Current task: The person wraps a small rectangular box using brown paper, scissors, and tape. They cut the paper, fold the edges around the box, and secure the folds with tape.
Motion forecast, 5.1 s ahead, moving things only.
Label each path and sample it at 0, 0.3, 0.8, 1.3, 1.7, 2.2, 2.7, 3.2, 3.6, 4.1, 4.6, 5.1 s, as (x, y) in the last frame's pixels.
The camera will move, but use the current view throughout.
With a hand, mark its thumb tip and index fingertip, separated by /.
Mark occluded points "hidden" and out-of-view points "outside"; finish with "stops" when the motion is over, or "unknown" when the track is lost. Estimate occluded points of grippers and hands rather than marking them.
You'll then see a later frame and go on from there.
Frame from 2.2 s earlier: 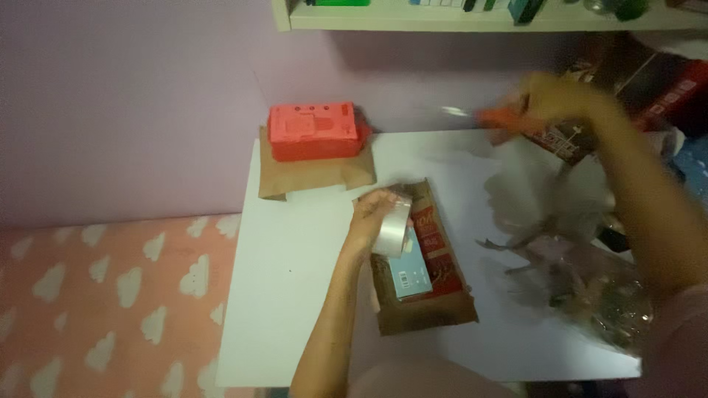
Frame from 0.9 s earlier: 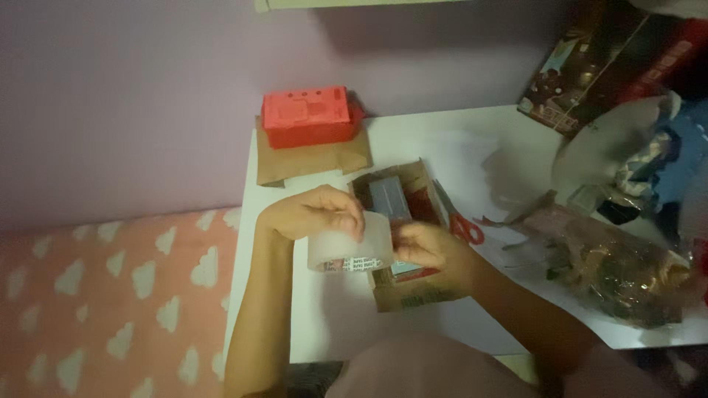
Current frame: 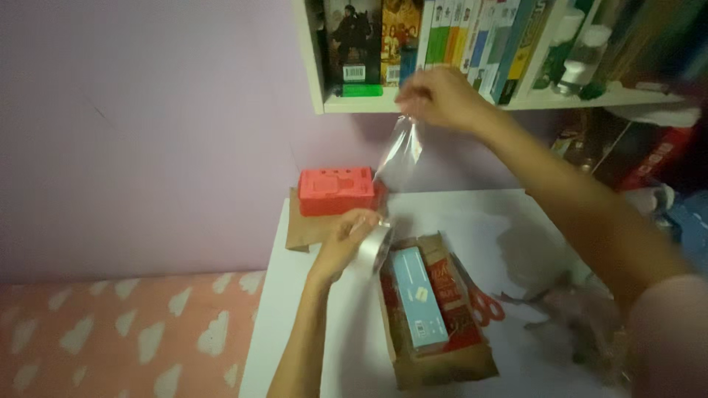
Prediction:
roll of clear tape: (374, 249) (384, 234) (388, 219) (390, 218) (393, 220) (395, 223) (392, 223) (391, 223) (384, 246) (379, 268) (390, 292) (394, 288)
orange-handled scissors: (477, 296) (477, 296) (477, 296) (477, 296) (477, 296) (479, 296) (500, 236) (447, 159) (457, 169) (490, 286) (486, 292) (480, 299)
left hand: (372, 221)/(379, 222) (383, 205)/(388, 205) (382, 192)/(388, 191) (384, 193)/(389, 194) (383, 196)/(390, 195) (384, 195)/(389, 195) (385, 194)/(389, 193) (384, 194)/(390, 194) (380, 218)/(384, 217) (385, 251)/(389, 253) (394, 284)/(399, 285) (398, 281)/(406, 281)
right hand: (406, 109)/(403, 103) (401, 108)/(391, 95) (379, 86)/(363, 80) (385, 103)/(385, 96) (497, 220)/(501, 216) (478, 311)/(489, 306) (499, 262)/(497, 244) (457, 181)/(451, 158) (467, 179)/(462, 169) (493, 290)/(500, 282) (413, 265)/(396, 263) (424, 263)/(419, 260)

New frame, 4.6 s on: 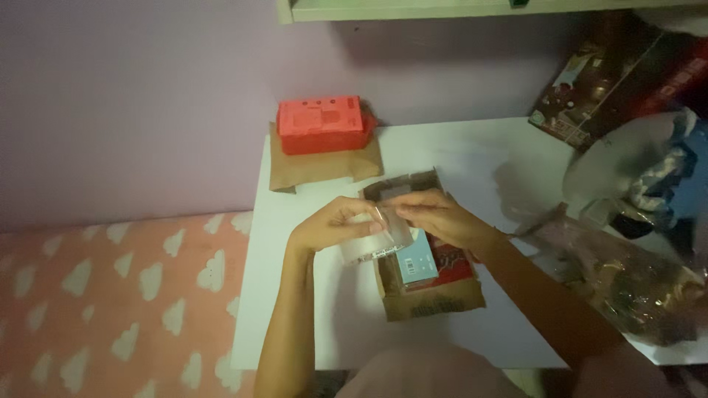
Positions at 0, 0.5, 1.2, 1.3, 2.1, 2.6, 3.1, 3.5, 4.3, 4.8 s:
roll of clear tape: (374, 238) (379, 232) (365, 220) (362, 216) (338, 124) (339, 114) (339, 115) (340, 119) (337, 114) (328, 110)
orange-handled scissors: (476, 230) (470, 237) (470, 237) (470, 237) (470, 237) (470, 237) (470, 237) (470, 237) (468, 233) (478, 213)
left hand: (378, 229)/(383, 229) (382, 226)/(391, 226) (374, 199)/(378, 193) (370, 193)/(373, 185) (342, 84)/(339, 79) (340, 73)/(335, 69) (344, 75)/(337, 71) (342, 75)/(337, 72) (335, 64)/(321, 62) (327, 57)/(322, 60)
right hand: (399, 208)/(381, 206) (411, 204)/(406, 202) (410, 159)/(402, 146) (402, 150)/(389, 125) (327, 7)/outside outside (348, 25)/(337, 9) (331, 44)/(322, 18) (476, 247)/(484, 236) (479, 223)/(478, 220)

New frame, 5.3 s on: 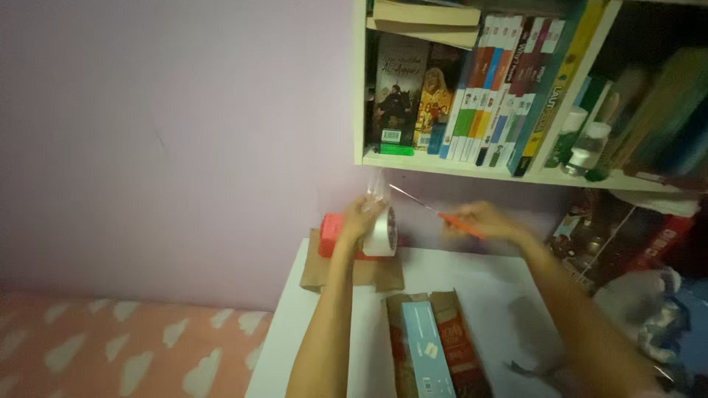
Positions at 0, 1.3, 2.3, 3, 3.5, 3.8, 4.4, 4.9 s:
roll of clear tape: (381, 232) (393, 275) (475, 307) (571, 323) (571, 323) (567, 303) (559, 267) (499, 321)
orange-handled scissors: (448, 219) (444, 259) (523, 312) (555, 354) (601, 376) (626, 392) outside outside
left hand: (385, 203)/(380, 204) (388, 246)/(394, 251) (491, 275)/(463, 254) (448, 294)/(443, 281) (500, 331)/(499, 311) (567, 334)/(561, 315) (515, 304)/(506, 280) (466, 351)/(460, 325)
right hand: (448, 229)/(449, 227) (445, 280)/(446, 259) (524, 325)/(531, 308) (551, 349)/(545, 349) (599, 370)/(593, 381) (619, 395)/(623, 389) outside (502, 342)/(511, 313)

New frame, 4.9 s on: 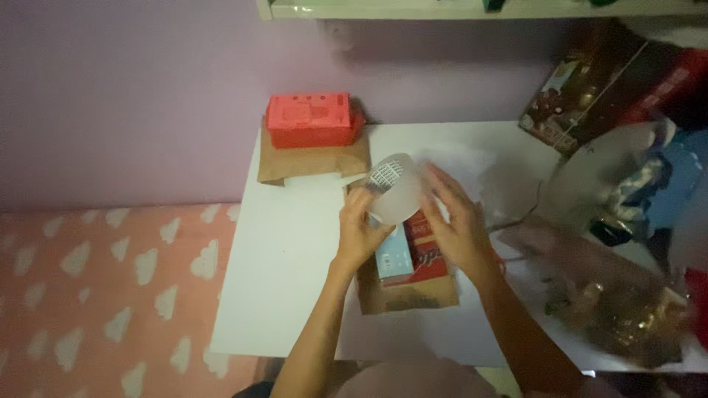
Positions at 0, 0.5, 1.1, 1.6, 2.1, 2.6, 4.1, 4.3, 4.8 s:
roll of clear tape: (394, 189) (336, 210) (366, 199) (367, 187) (353, 177) (358, 183) (360, 205) stops
left hand: (394, 221)/(383, 197) (359, 228)/(348, 212) (386, 231)/(385, 214) (389, 220)/(380, 212) (380, 209)/(364, 205) (378, 216)/(367, 205) (381, 231)/(370, 226) stops
right hand: (427, 203)/(435, 170) (387, 209)/(388, 195) (426, 191)/(419, 186) (423, 177)/(416, 179) (403, 171)/(404, 165) (411, 176)/(411, 173) (411, 199)/(411, 195) (411, 203)/(412, 200) (405, 201)/(406, 194)

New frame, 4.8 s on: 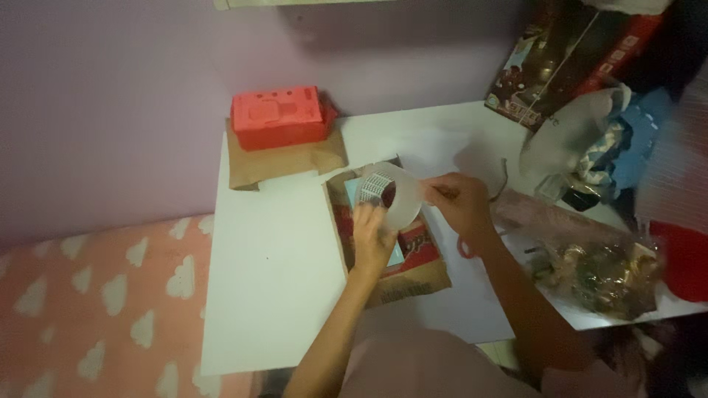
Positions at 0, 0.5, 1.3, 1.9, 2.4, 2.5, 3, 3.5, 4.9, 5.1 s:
roll of clear tape: (388, 197) (385, 207) (387, 227) (398, 224) (395, 224) (393, 223) (395, 225) (399, 224) (432, 254) (429, 269)
orange-handled scissors: (466, 245) (466, 245) (466, 245) (466, 245) (466, 226) (478, 221) (452, 223) (450, 220) (498, 241) (487, 243)
left hand: (396, 225)/(387, 214) (394, 225)/(377, 195) (409, 220)/(396, 187) (402, 201)/(400, 194) (410, 209)/(408, 200) (409, 207)/(406, 199) (411, 204)/(410, 194) (414, 207)/(411, 182) (443, 224)/(437, 217) (440, 228)/(436, 223)
right hand: (426, 192)/(427, 185) (414, 200)/(408, 201) (414, 201)/(411, 199) (461, 186)/(469, 178) (464, 241)/(470, 238) (468, 233)/(468, 223) (456, 250)/(449, 223) (462, 245)/(454, 222) (483, 263)/(491, 250) (472, 264)/(475, 254)

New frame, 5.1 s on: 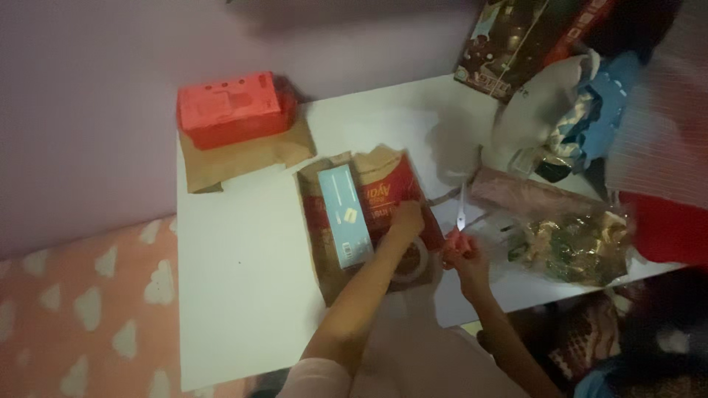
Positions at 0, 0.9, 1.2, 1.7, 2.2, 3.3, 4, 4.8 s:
roll of clear tape: (407, 259) (389, 237) (375, 240) (391, 249) (391, 245) (371, 274) (387, 247) (390, 245)
orange-handled scissors: (459, 235) (418, 231) (400, 231) (415, 225) (436, 226) (445, 218) (416, 241) (431, 236)
left hand: (418, 213)/(413, 208) (376, 224)/(377, 217) (377, 216)/(374, 212) (390, 223)/(397, 219) (397, 218)/(408, 211) (364, 296)/(392, 242) (377, 251)/(374, 242) (393, 222)/(394, 211)
right hand: (449, 250)/(453, 239) (406, 254)/(414, 238) (388, 261)/(393, 237) (393, 247)/(401, 234) (447, 243)/(438, 225) (449, 238)/(442, 218) (417, 258)/(415, 238) (437, 244)/(428, 232)

